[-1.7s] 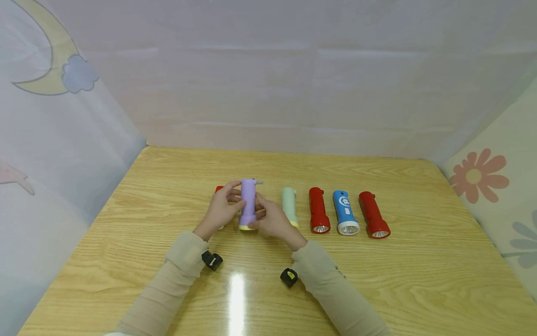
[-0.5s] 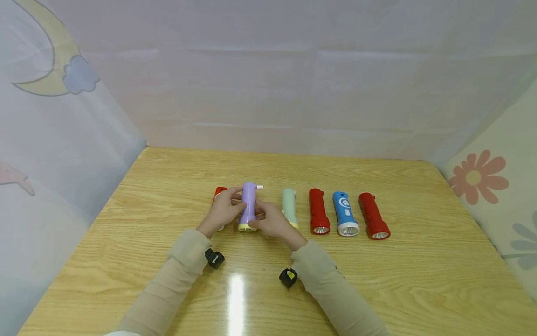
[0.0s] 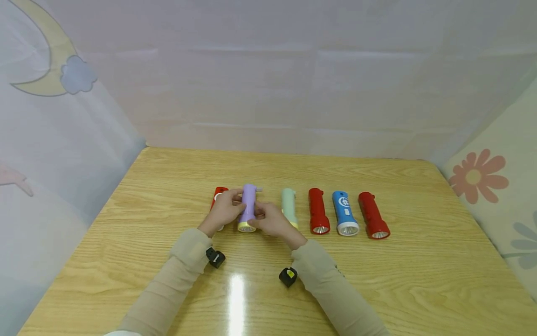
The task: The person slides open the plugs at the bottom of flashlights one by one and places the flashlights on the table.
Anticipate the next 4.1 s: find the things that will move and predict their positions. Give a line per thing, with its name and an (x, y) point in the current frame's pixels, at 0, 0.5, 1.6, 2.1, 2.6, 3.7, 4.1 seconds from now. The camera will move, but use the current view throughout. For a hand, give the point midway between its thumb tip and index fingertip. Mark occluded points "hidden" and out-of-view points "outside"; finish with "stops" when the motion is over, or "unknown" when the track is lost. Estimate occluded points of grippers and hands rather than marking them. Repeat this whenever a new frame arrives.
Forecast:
left hand: (250, 198) (249, 199) (250, 200) (250, 196) (255, 198) (269, 205) (273, 202)
right hand: (253, 213) (254, 213) (254, 215) (260, 211) (277, 214) (315, 222) (316, 222)

